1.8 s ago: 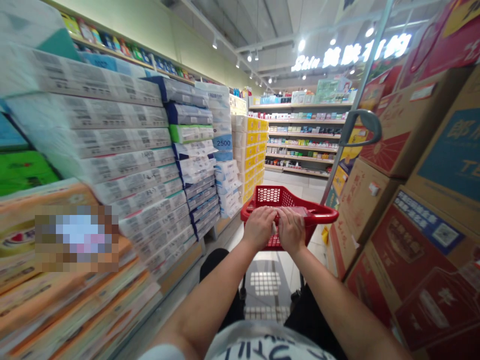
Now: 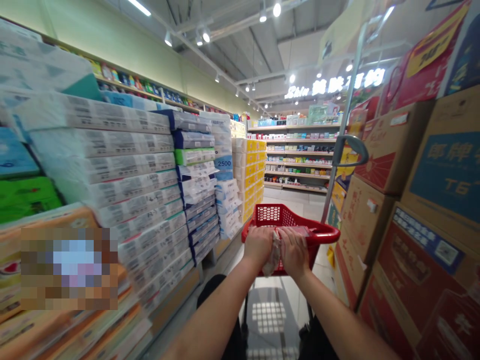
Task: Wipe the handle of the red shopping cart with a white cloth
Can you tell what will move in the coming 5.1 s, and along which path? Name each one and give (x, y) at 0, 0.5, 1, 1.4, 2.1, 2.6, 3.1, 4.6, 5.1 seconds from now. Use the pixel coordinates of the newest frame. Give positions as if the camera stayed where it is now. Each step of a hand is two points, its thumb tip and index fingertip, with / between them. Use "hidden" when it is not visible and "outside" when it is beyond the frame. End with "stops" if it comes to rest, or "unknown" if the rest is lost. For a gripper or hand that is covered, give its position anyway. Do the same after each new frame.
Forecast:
white cloth: (275, 251) (275, 250) (277, 256) (277, 256) (276, 251) (275, 238) (287, 235) (280, 239) (278, 241)
left hand: (271, 233)/(271, 236) (272, 234)/(272, 234) (273, 236)/(273, 234) (274, 235)/(275, 230) (272, 234)/(276, 220) (273, 234)/(268, 221) (268, 238)/(265, 244) (263, 235)/(261, 241) (263, 235)/(261, 241)
right hand: (283, 241)/(279, 230) (283, 241)/(279, 230) (283, 242)/(277, 231) (284, 243)/(278, 232) (279, 241)/(278, 224) (281, 240)/(276, 233) (291, 231)/(288, 228) (286, 239)/(281, 227) (285, 242)/(277, 229)

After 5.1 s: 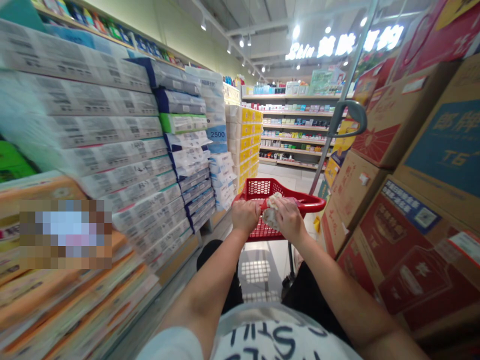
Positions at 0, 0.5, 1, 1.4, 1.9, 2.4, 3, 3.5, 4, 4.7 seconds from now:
white cloth: (273, 210) (278, 210) (275, 211) (282, 211) (282, 210) (287, 209) (287, 209) (287, 210) (277, 206) (274, 206)
right hand: (279, 210)/(272, 199) (283, 208)/(278, 197) (282, 213)/(276, 202) (287, 211)/(282, 200) (288, 211)/(285, 200) (290, 210)/(287, 198) (293, 204)/(291, 198) (292, 206)/(291, 197) (280, 209)/(277, 199) (277, 212)/(272, 198)

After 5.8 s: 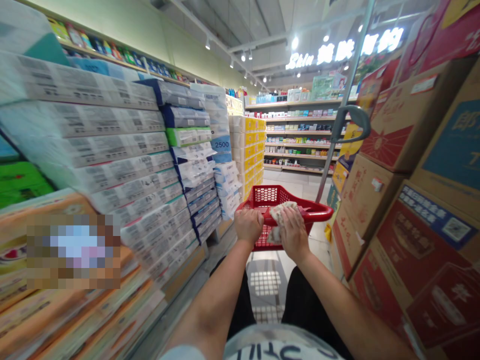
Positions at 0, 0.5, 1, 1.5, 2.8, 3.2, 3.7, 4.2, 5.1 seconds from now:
white cloth: (278, 219) (283, 217) (278, 214) (291, 210) (274, 216) (282, 214) (283, 217) (291, 216) (281, 211)
right hand: (285, 224)/(282, 209) (294, 209)/(288, 202) (280, 225)/(278, 212) (293, 214)/(289, 205) (277, 220)/(270, 209) (287, 218)/(283, 207) (288, 221)/(283, 209) (294, 220)/(292, 208) (284, 211)/(281, 205)

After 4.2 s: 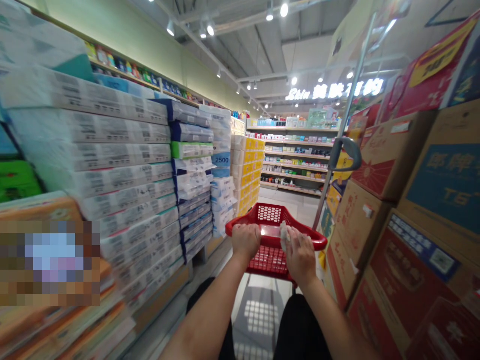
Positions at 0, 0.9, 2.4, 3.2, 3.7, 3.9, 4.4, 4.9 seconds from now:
white cloth: (285, 236) (275, 230) (272, 229) (280, 236) (287, 231) (286, 241) (285, 244) (289, 240)
right hand: (288, 241)/(286, 228) (279, 231)/(275, 224) (279, 231)/(278, 232) (284, 238)/(286, 233) (291, 238)/(294, 238) (288, 245)/(293, 232) (288, 246)/(291, 237) (293, 243)/(295, 238)

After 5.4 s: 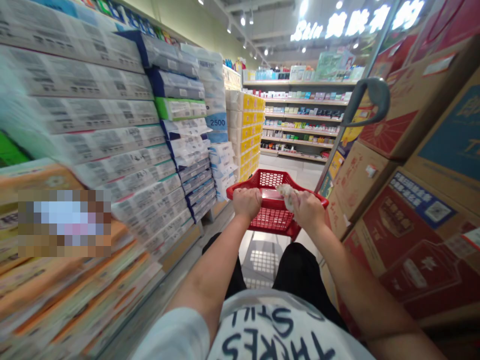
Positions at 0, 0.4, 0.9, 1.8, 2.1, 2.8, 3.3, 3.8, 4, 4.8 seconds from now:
white cloth: (287, 195) (276, 200) (271, 198) (267, 189) (270, 190) (268, 188) (264, 185) (282, 192) (280, 189) (274, 192)
left hand: (258, 191)/(257, 198) (257, 191)/(256, 197) (258, 191)/(257, 196) (261, 192)/(258, 197) (262, 190)/(258, 195) (262, 190)/(260, 196) (261, 190)/(258, 195) (261, 190)/(259, 195) (258, 188)/(256, 190) (273, 190)/(271, 191)
right hand: (291, 197)/(294, 198) (281, 208)/(276, 195) (278, 209)/(269, 198) (268, 192)/(270, 192) (269, 187)/(273, 191) (268, 187)/(270, 190) (265, 188)/(267, 189) (287, 195)/(286, 189) (282, 188)/(284, 188) (277, 184)/(278, 187)

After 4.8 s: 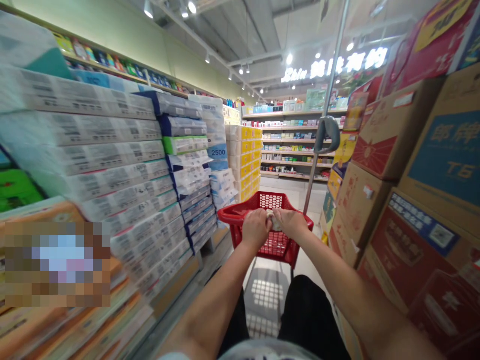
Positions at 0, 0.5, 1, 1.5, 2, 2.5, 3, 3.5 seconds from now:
white cloth: (274, 220) (262, 215) (266, 217) (266, 220) (262, 221) (263, 220) (258, 224) (244, 216)
left hand: (272, 219)/(270, 219) (273, 222)/(274, 211) (266, 221)/(267, 213) (268, 225)/(270, 216) (261, 228)/(265, 218) (261, 229)/(265, 217) (251, 229)/(258, 215) (244, 222)/(249, 209)
right hand: (275, 212)/(278, 215) (273, 222)/(271, 212) stops

